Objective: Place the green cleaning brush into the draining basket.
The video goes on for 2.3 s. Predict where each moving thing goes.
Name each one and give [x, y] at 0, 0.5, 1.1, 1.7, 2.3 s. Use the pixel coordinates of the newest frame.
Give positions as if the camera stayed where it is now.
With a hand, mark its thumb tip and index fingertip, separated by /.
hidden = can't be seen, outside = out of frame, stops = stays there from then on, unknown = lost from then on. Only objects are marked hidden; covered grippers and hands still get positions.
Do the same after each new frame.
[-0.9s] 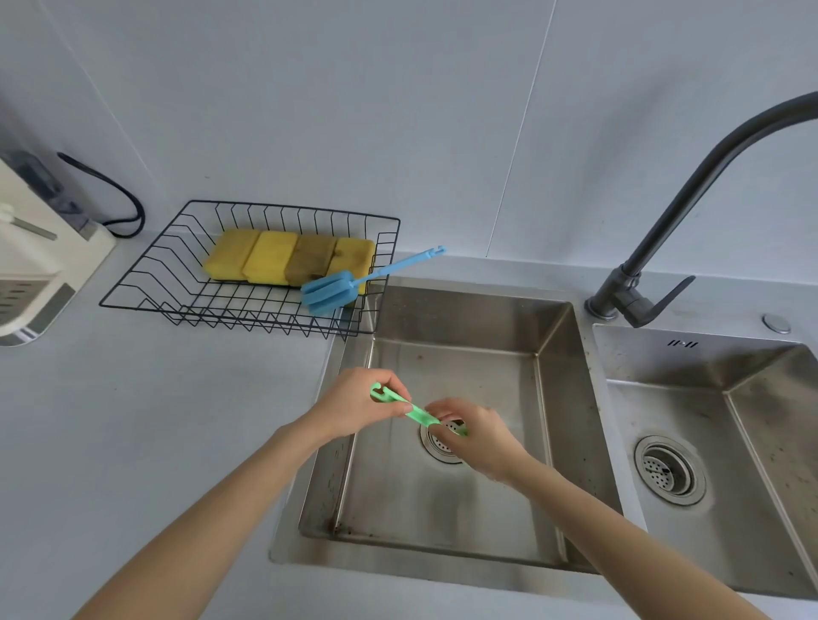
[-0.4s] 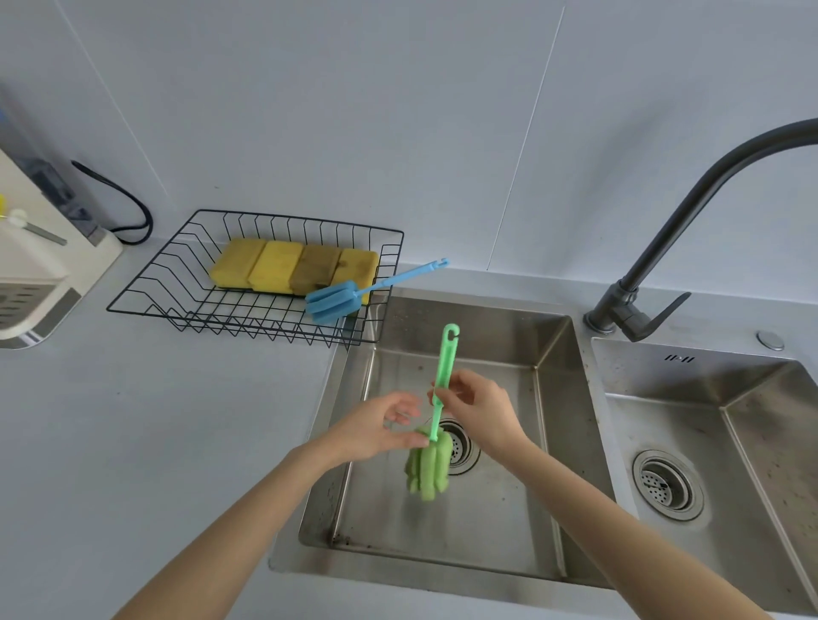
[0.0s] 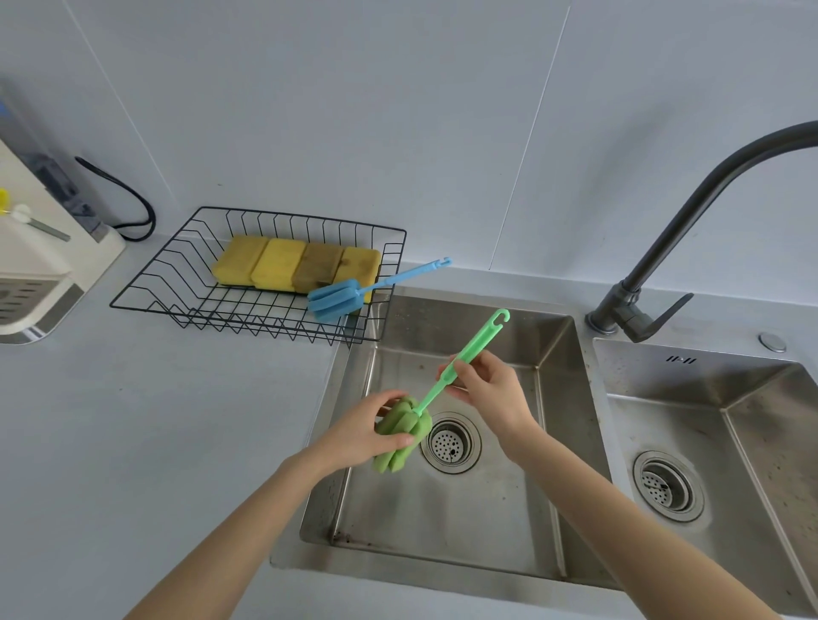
green sponge cleaning brush: [438, 389] [422, 340] [387, 280] [382, 302] [379, 305]
left hand: [416, 438]/[413, 390] [374, 369]/[376, 333] [339, 294]/[342, 274] [338, 323]/[337, 308] [333, 323]/[336, 305]
right hand: [456, 361]/[448, 361] [484, 302]/[476, 307] [451, 257]/[451, 254] [431, 279]/[433, 278] [425, 289]/[429, 285]

